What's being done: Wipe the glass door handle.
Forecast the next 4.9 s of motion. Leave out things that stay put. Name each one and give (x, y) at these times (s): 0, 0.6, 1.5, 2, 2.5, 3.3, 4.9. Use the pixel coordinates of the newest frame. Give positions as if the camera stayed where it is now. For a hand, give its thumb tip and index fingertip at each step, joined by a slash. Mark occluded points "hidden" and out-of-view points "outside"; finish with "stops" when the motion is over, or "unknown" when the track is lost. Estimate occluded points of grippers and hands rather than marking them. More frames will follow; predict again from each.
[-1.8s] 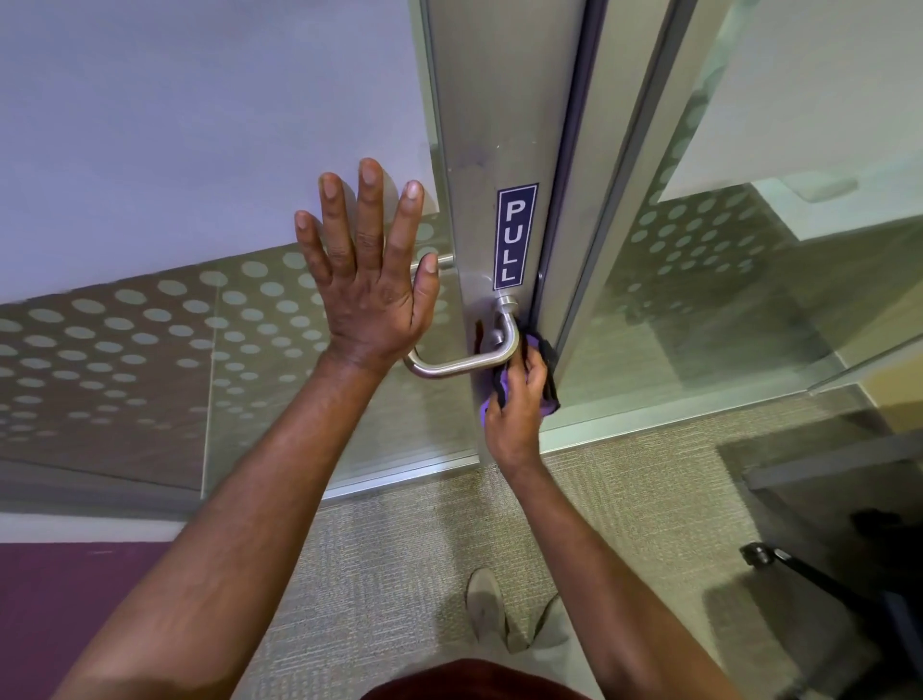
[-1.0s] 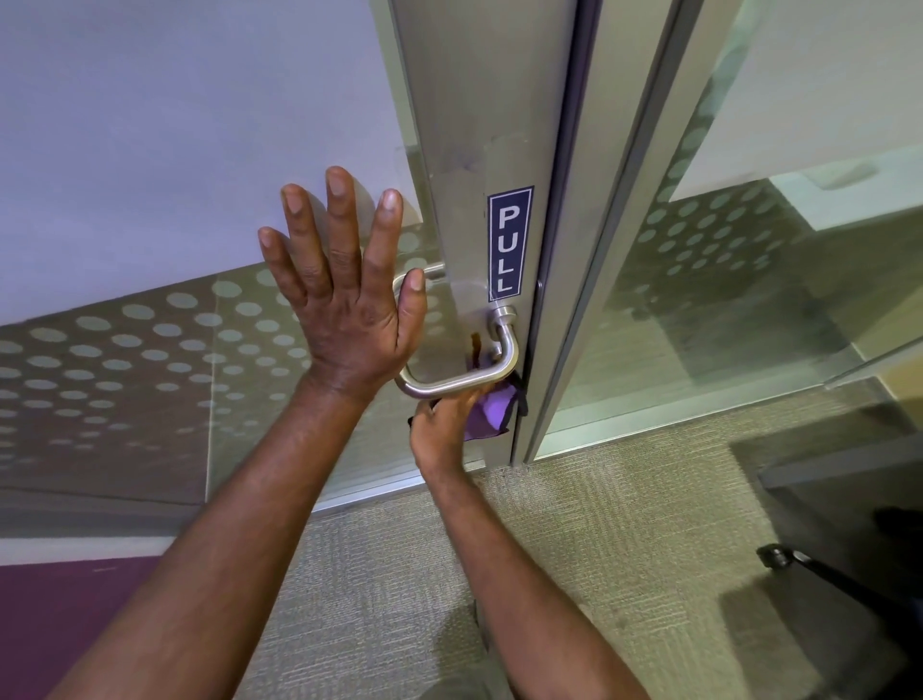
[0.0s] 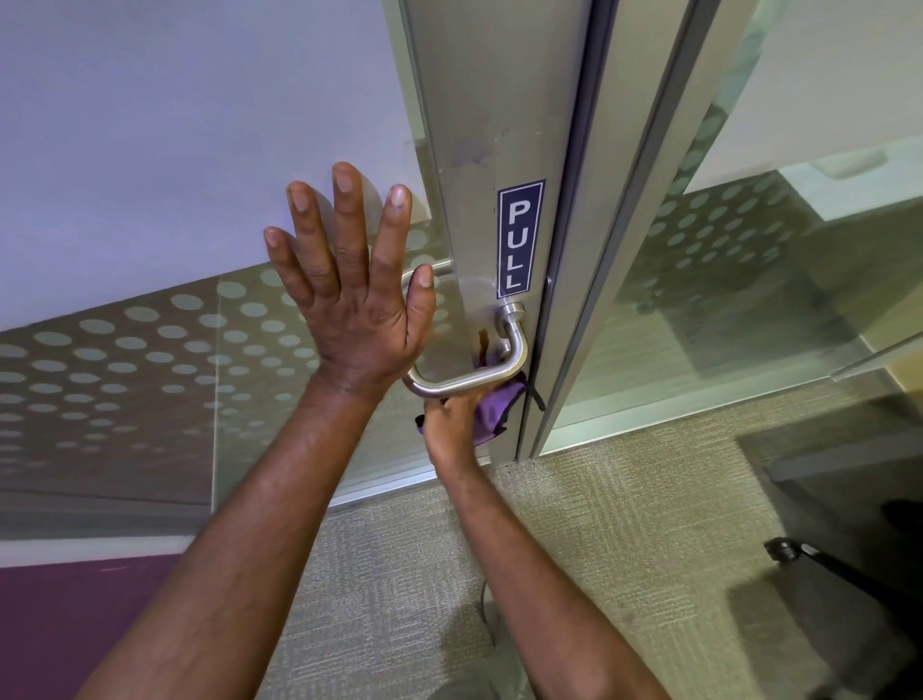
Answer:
purple towel with black trim: (490, 406) (505, 404) (538, 390) (505, 393) (505, 397) (482, 351) (481, 364)
right hand: (420, 390)/(475, 364) (445, 413)/(500, 367) (490, 408)/(504, 362) (469, 411)/(519, 368) (446, 433)/(466, 383) (421, 362)/(429, 322) (425, 375)/(431, 361)

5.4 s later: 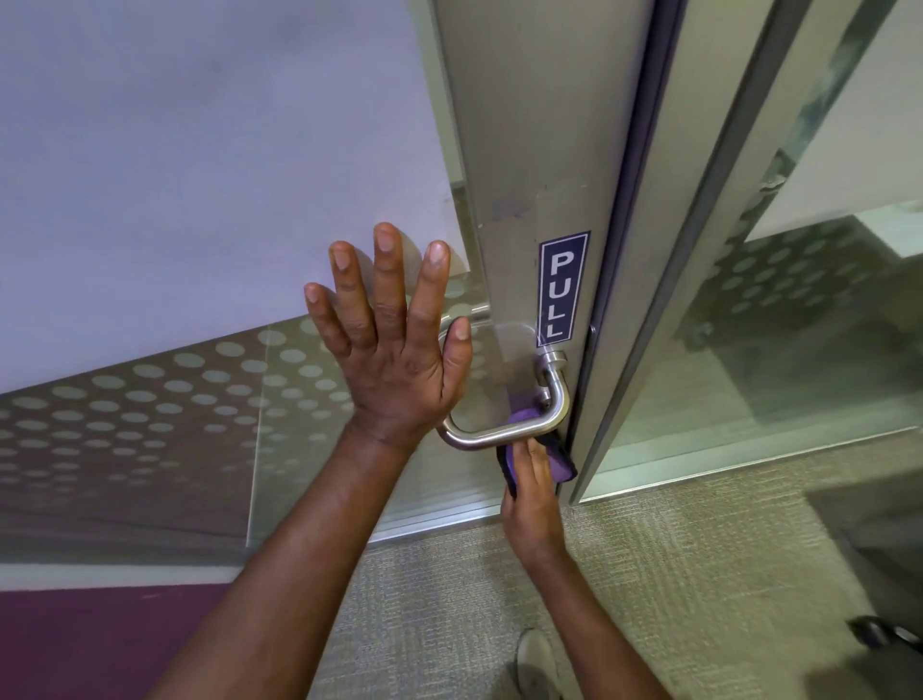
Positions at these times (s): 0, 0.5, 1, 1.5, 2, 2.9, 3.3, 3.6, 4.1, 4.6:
purple towel with black trim: (537, 445) (601, 502) (522, 394) (533, 394) (577, 409) (533, 418) (542, 435) (553, 446) (562, 413) (534, 466)
right hand: (515, 491)/(517, 429) (614, 489)/(624, 402) (544, 394)/(520, 364) (554, 393)/(527, 354) (507, 404)/(493, 390) (528, 473)/(518, 420) (439, 483)/(439, 449) (448, 434)/(447, 435) (486, 441)/(485, 404) (577, 430)/(576, 397)

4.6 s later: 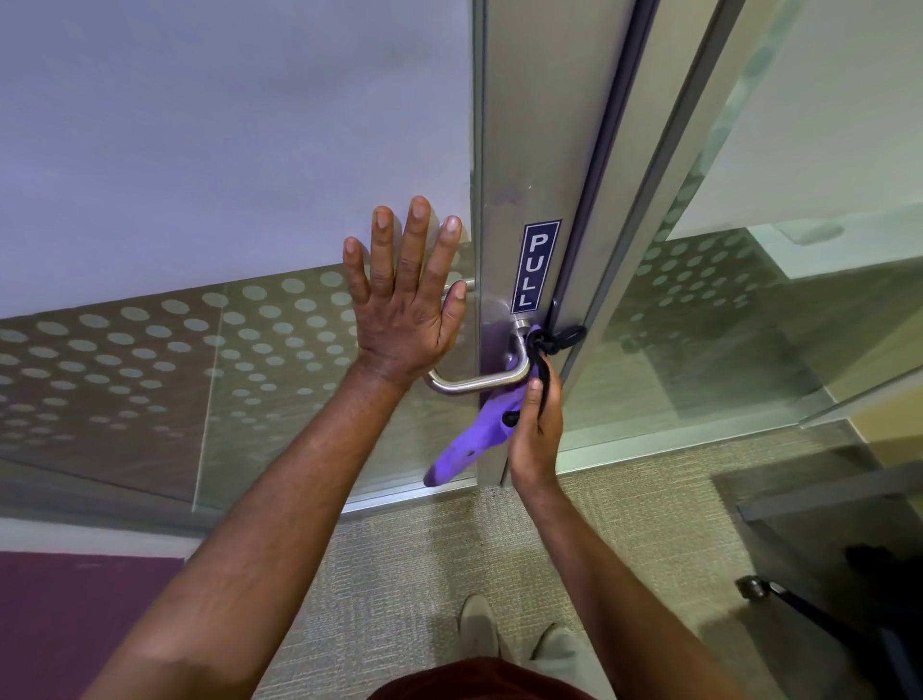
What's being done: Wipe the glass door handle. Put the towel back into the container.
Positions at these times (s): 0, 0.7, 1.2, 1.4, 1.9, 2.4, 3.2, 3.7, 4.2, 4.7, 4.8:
purple towel with black trim: (499, 414) (515, 399) (508, 439) (511, 474) (539, 461) (583, 449) (679, 485) (868, 491) outside outside outside
left hand: (450, 270)/(432, 213) (454, 274)/(434, 214) (450, 269)/(433, 210) (447, 268)/(430, 209) (460, 282)/(442, 220) (546, 422)/(522, 356) (672, 422)/(681, 431) (842, 422)/(859, 431) outside outside outside
right hand: (536, 385)/(536, 361) (496, 434)/(469, 384) (516, 444)/(504, 405) (543, 424)/(535, 403) (567, 417)/(547, 399) (655, 394)/(615, 368) (837, 468)/(703, 446) outside outside outside outside

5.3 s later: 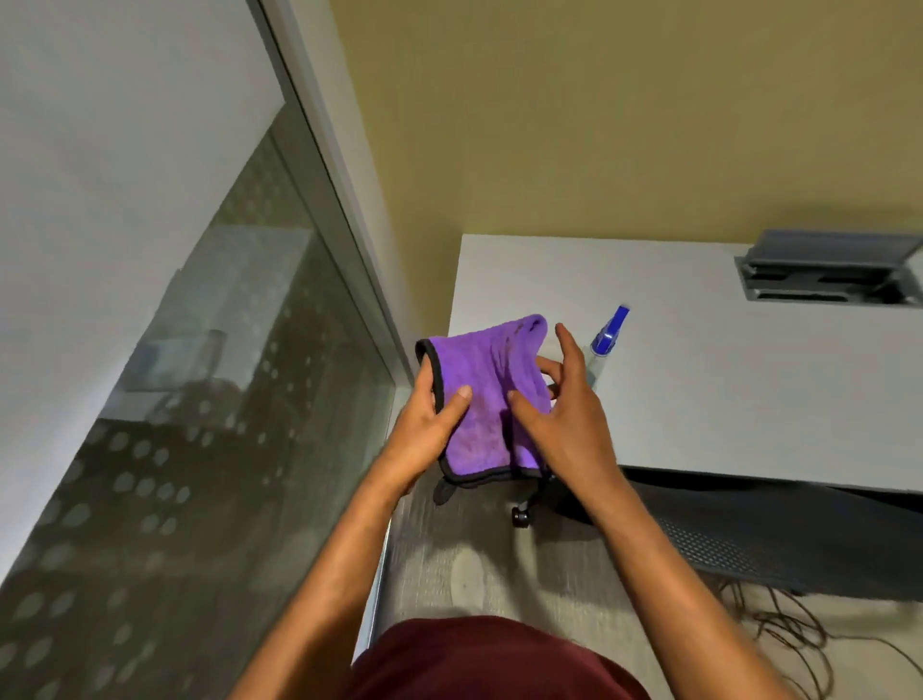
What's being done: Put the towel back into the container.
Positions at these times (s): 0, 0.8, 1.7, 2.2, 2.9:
purple towel with black trim: (487, 400) (513, 339) (518, 350) (518, 361) (525, 367)
left hand: (473, 385)/(454, 343) (510, 349)/(510, 340) (510, 358)/(514, 348) (501, 391)/(516, 374) (509, 395)/(514, 386)
right hand: (501, 384)/(551, 325) (519, 386)/(522, 349) (518, 397)/(518, 376) (524, 404)/(521, 395) (525, 420)/(521, 399)

